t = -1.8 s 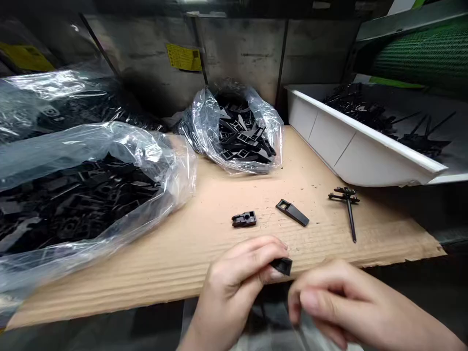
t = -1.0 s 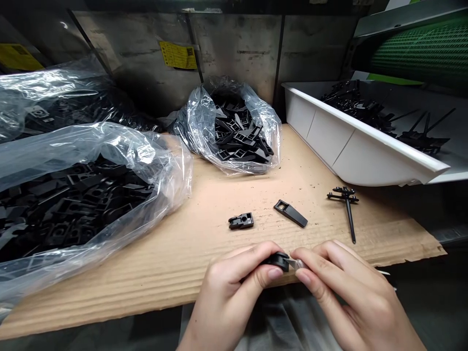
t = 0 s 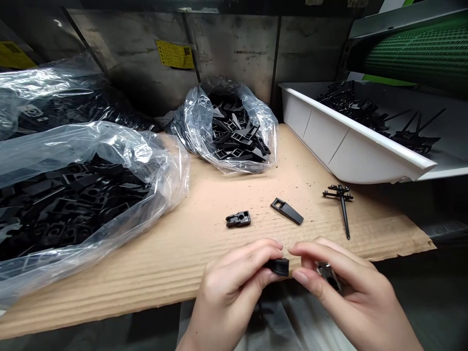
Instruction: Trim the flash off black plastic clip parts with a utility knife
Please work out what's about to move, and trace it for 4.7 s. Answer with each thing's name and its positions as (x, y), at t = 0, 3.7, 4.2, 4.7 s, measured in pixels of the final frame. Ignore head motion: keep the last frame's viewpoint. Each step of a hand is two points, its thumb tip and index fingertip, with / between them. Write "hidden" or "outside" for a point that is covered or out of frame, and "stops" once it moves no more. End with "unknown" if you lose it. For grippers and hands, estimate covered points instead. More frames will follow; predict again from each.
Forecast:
black plastic hook clip: (238, 219) (244, 224) (274, 254) (276, 257)
metal utility knife: (328, 273) hidden (297, 269) (320, 248)
left hand: (270, 267)/(292, 261) (243, 233)/(251, 221) (279, 262)/(285, 253) (283, 268)/(289, 262)

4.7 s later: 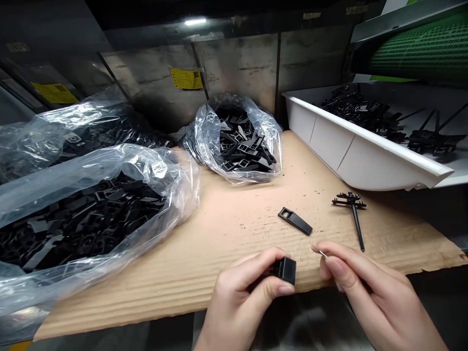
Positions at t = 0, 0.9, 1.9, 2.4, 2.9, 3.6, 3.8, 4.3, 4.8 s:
black plastic hook clip: (284, 270) (286, 263) (288, 247) (276, 245) (272, 262) (271, 283) (276, 296) (269, 265) (267, 268)
metal utility knife: (329, 261) (325, 298) (346, 294) (337, 283) (303, 262) (297, 287) (301, 299) (306, 275) (293, 274)
left hand: (291, 282)/(297, 275) (284, 271)/(291, 259) (253, 257)/(281, 239) (271, 240)/(281, 239) (270, 244)/(282, 262) (272, 258)/(286, 283) (278, 266)/(293, 297) (268, 243)/(268, 265) (270, 246)/(267, 267)
right hand: (329, 265)/(314, 258) (307, 308)/(304, 320) (315, 256)/(305, 268) (321, 261)/(305, 253) (307, 269)/(291, 260) (299, 289)/(291, 317) (300, 312)/(300, 342) (304, 289)/(282, 264) (298, 286)/(276, 263)

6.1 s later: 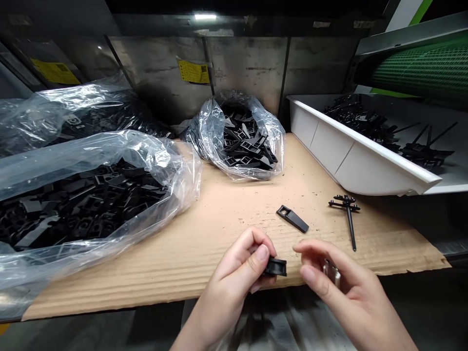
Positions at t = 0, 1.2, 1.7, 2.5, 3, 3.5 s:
black plastic hook clip: (274, 266) (282, 281) (279, 272) (282, 274) (283, 264) (278, 257)
metal utility knife: (331, 274) hidden (332, 298) (329, 284) (328, 293) (352, 231)
left hand: (270, 243)/(274, 262) (281, 256)/(294, 278) (278, 258)/(283, 258) (285, 263)/(290, 262) (285, 272)/(303, 255) (275, 267)/(297, 252)
right hand: (300, 267)/(294, 257) (288, 306)/(307, 346) (297, 294)/(293, 286) (299, 277)/(303, 294) (310, 285)/(292, 249) (333, 225)/(327, 193)

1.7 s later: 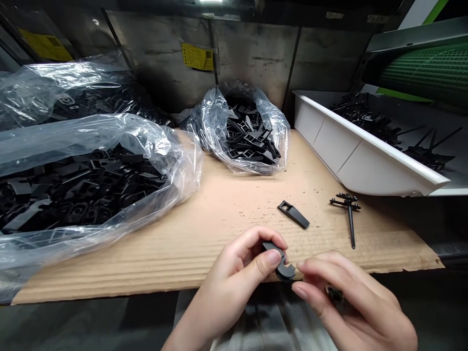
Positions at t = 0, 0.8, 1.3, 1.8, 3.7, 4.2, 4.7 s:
black plastic hook clip: (281, 265) (283, 268) (285, 258) (280, 250) hidden hidden hidden
flat black plastic lever with square opening: (293, 214) (293, 214) (293, 214) (293, 214) (285, 257) (276, 246) (280, 250)
metal utility knife: (333, 292) (331, 279) (329, 288) (360, 227) hidden (328, 276) (317, 239)
left hand: (280, 252)/(285, 252) (287, 257)/(293, 257) (286, 266)/(307, 249) (276, 260)/(301, 246) (278, 265)/(296, 246) (275, 255)/(285, 244) (273, 255)/(288, 255)
right hand: (297, 288)/(294, 280) (300, 271)/(303, 287) (311, 280)/(294, 244) (340, 221)/(335, 189) unknown

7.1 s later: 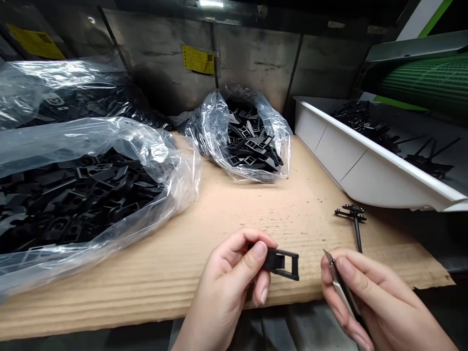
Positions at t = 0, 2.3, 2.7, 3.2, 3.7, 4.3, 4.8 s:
flat black plastic lever with square opening: (276, 261) (284, 260) (286, 260) (291, 268) (292, 272) (284, 287) (284, 287)
metal utility knife: hidden hidden (310, 276) (316, 278) (308, 258) (304, 278) (302, 285)
left hand: (272, 241)/(275, 250) (285, 260)/(296, 260) (282, 263)/(299, 259) (289, 269)/(305, 274) (286, 273)/(304, 274) (281, 268)/(291, 308) (282, 265)/(290, 303)

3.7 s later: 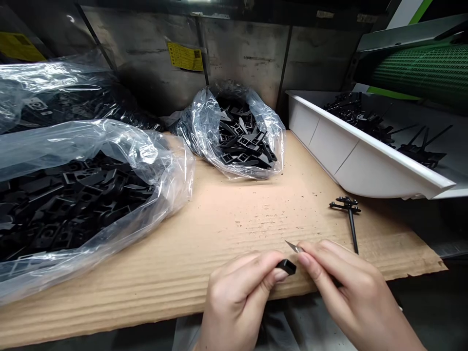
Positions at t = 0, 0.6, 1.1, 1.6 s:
flat black plastic lever with square opening: (284, 266) (276, 281) (276, 281) (273, 285)
metal utility knife: (301, 252) (295, 272) (294, 278) (292, 285)
left hand: (279, 267)/(296, 268) (273, 262)/(283, 301) (273, 260)/(282, 297) (270, 261)/(274, 304)
right hand: (305, 263)/(295, 259) (295, 273)/(290, 297) unknown

